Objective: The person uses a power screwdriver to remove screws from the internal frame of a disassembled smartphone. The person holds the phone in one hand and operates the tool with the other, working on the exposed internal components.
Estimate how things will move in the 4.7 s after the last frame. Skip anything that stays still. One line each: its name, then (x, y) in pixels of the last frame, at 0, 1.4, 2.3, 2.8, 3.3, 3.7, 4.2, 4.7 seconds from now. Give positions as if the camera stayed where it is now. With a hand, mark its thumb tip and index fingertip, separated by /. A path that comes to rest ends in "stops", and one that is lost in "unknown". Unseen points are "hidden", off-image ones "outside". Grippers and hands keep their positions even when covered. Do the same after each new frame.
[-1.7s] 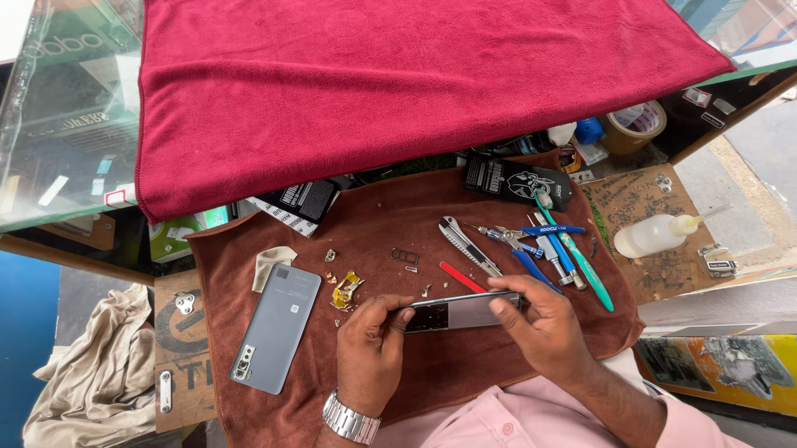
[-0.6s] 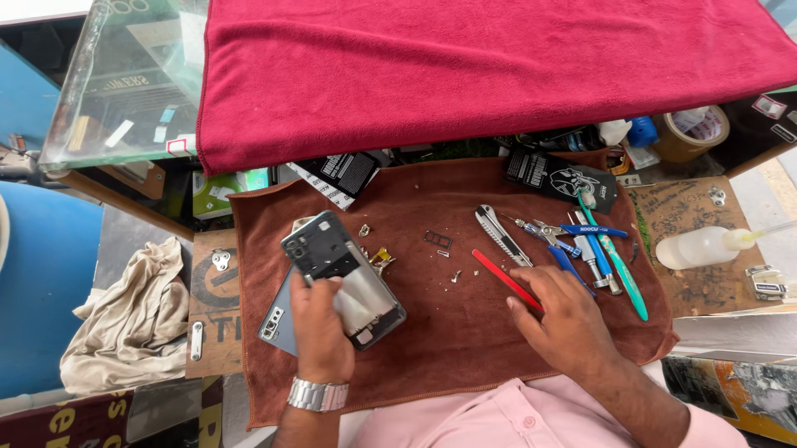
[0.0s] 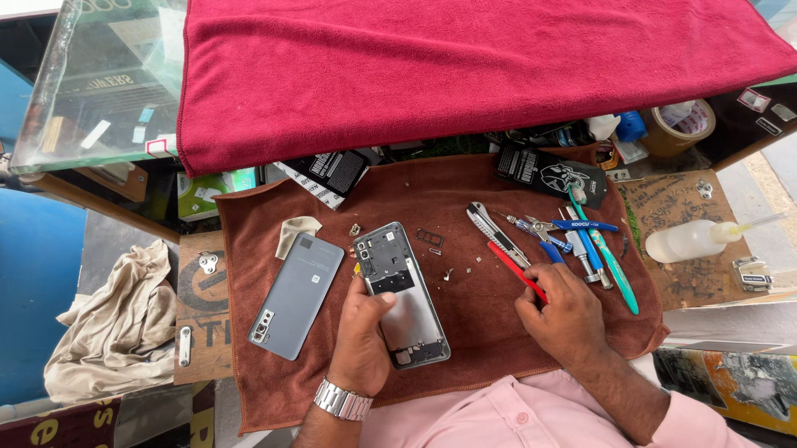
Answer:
opened smartphone body: (401, 296) (416, 305) (417, 306) (427, 305) stops
red tweezers: (519, 273) (529, 259) hidden hidden hidden hidden hidden hidden
left hand: (387, 295)/(387, 263) (430, 307)/(411, 270) (440, 308)/(416, 276) (449, 310)/(429, 275) (455, 312)/(427, 275) (452, 309)/(423, 274) (452, 309)/(428, 276) (458, 308)/(429, 277)
right hand: (528, 291)/(531, 274) (535, 281)/(542, 270) (466, 266)/(466, 254) (481, 267)/(484, 262) (485, 265)/(488, 265) (483, 268)/(486, 263) (490, 271)/(485, 252) (483, 269)/(484, 248)

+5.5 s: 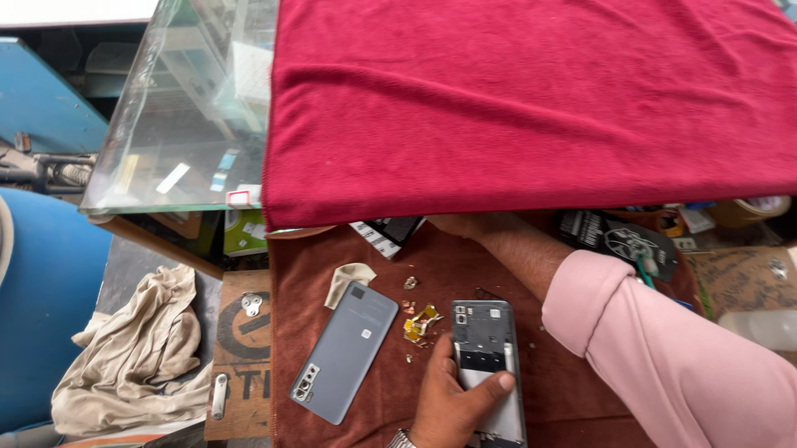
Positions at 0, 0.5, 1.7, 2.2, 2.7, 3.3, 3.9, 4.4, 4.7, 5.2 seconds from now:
opened smartphone body: (487, 371) (517, 374) (392, 347) (401, 308) (416, 276) (416, 285) (419, 285) (422, 288) (422, 287) (438, 324)
gray power screwdriver: hidden hidden (529, 370) (516, 341) (541, 379) (526, 374) (533, 383) (532, 380) (541, 383) (552, 362)
black screen protector pack with white strip: (389, 233) (286, 217) stops
left hand: (510, 375)/(485, 336) (543, 383)/(517, 341) (399, 342)/(388, 318) (381, 309)/(407, 265) (377, 262)/(426, 232) (379, 264)/(436, 241) (383, 265)/(438, 243) (388, 270)/(443, 245) (388, 269)/(443, 244) (413, 342)/(465, 284)
right hand: (411, 188)/(410, 170) (445, 152)/(446, 138) (551, 365)/(493, 338) (530, 330)/(481, 316) (550, 380)/(522, 326) (530, 377)/(517, 332) (551, 384)/(510, 331) (549, 378)/(507, 325) (572, 368)/(491, 334) (581, 349)/(509, 311)

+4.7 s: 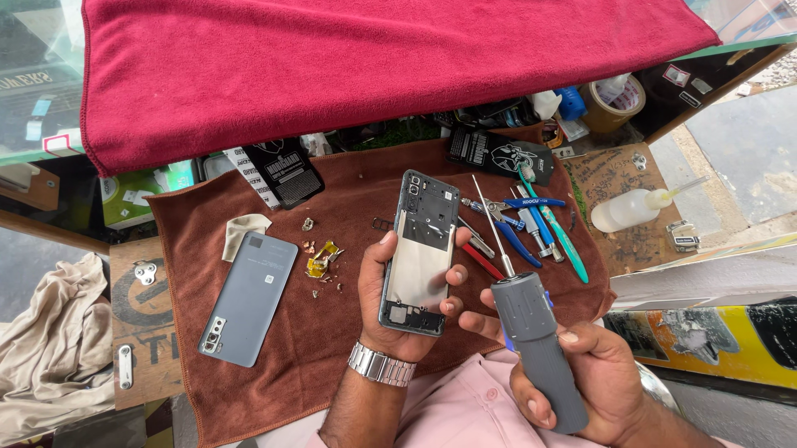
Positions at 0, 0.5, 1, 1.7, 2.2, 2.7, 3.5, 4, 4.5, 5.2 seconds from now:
opened smartphone body: (420, 254) (441, 288) (491, 388) (411, 302) (412, 294) (405, 269) (426, 266) (423, 266) (388, 255) (356, 260)
gray power screwdriver: (537, 348) (547, 329) (547, 308) (550, 327) (547, 327) (541, 350) (520, 387) stops
left hand: (386, 234)/(443, 211) (418, 302)/(467, 250) (517, 322)/(523, 321) (413, 246)/(424, 259) (402, 253)/(415, 251) (360, 218)/(459, 219) (396, 218)/(474, 226) (393, 219)/(467, 226) (345, 223)/(409, 208) (301, 242)/(356, 198)
right hand: (570, 332)/(486, 303) (577, 315)/(504, 281) (566, 324)/(523, 276) (580, 300)/(524, 273) (577, 298)/(517, 277) (548, 377)/(539, 302) (544, 401)/(521, 348) (540, 404)/(518, 348) (538, 405)/(517, 346) (540, 397)/(515, 343)

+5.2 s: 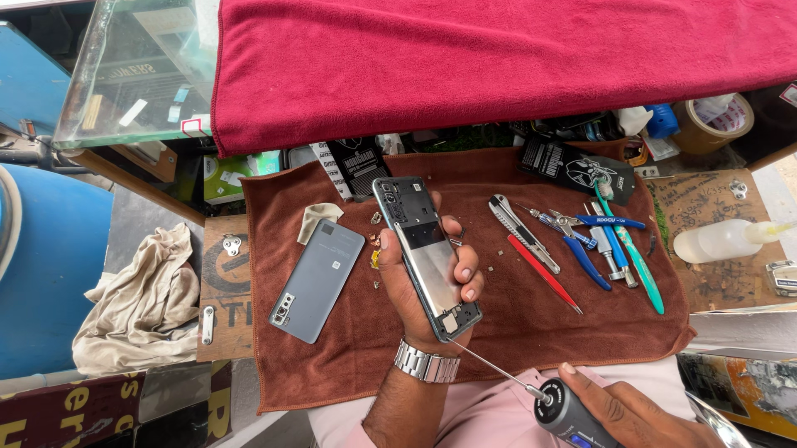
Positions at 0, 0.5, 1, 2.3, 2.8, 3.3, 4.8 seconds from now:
opened smartphone body: (427, 259) (431, 261) (468, 264) (490, 278) (477, 275) (472, 274) (490, 323)
gray power screwdriver: (572, 419) (569, 422) (591, 422) (577, 425) stops
left hand: (380, 235)/(433, 199) (380, 238)/(439, 199) (428, 229)/(495, 222) (468, 238)/(542, 237) (454, 236)/(530, 234) (448, 234)/(521, 231) (470, 273)/(539, 294)
right hand: (597, 430)/(575, 368) (589, 430)/(572, 372) (607, 444)/(598, 371) (601, 442)/(575, 380) (592, 444)/(569, 376) (588, 446)/(570, 374) (587, 415)/(559, 377)

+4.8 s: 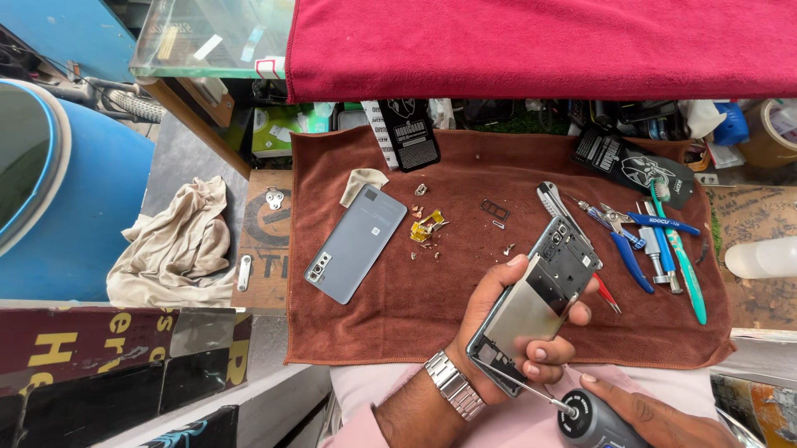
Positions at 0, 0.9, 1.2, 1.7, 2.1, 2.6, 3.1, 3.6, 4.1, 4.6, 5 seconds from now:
opened smartphone body: (533, 307) (536, 311) (530, 307) (527, 306) (523, 305) (521, 306) (498, 298) (499, 296) (506, 294) stops
gray power screwdriver: (598, 424) (596, 423) (598, 421) (599, 422) (596, 423) (594, 424) (611, 417) (612, 414) (589, 417) stops
left hand: (518, 255)/(591, 284) (521, 262)/(596, 296) (519, 258)/(586, 283) (517, 259)/(584, 283) (511, 259)/(578, 280) (510, 259)/(576, 282) (485, 255)/(553, 273) (485, 253)/(550, 269) (490, 254)/(553, 266) stops
right hand: (605, 416)/(581, 375) (617, 428)/(594, 375) (621, 430)/(600, 372) (613, 438)/(599, 369) (610, 436)/(593, 368) (611, 445)/(589, 376) (654, 417)/(597, 371) (638, 413)/(590, 369) (589, 441)/(579, 366) stops

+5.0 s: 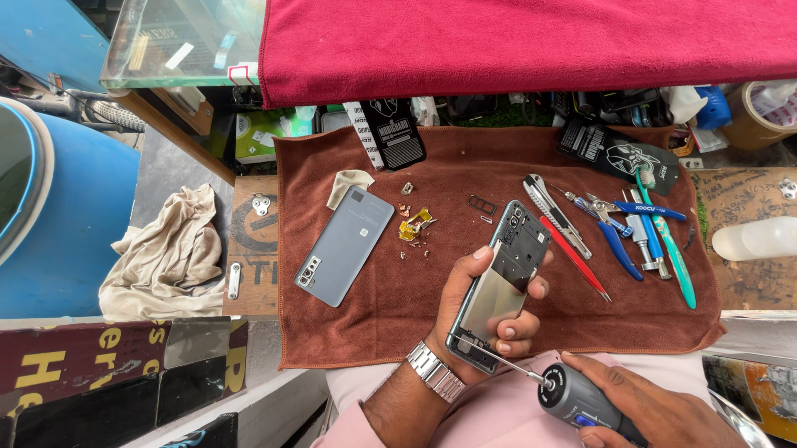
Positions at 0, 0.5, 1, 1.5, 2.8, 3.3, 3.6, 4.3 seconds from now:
opened smartphone body: (498, 287) (495, 284) (488, 279) (473, 270) (473, 273) (502, 294) stops
left hand: (483, 248)/(544, 258) (479, 247)/(540, 256) (475, 244)/(527, 250) (458, 239)/(495, 242) (444, 246)/(498, 236) (487, 251)/(557, 268) stops

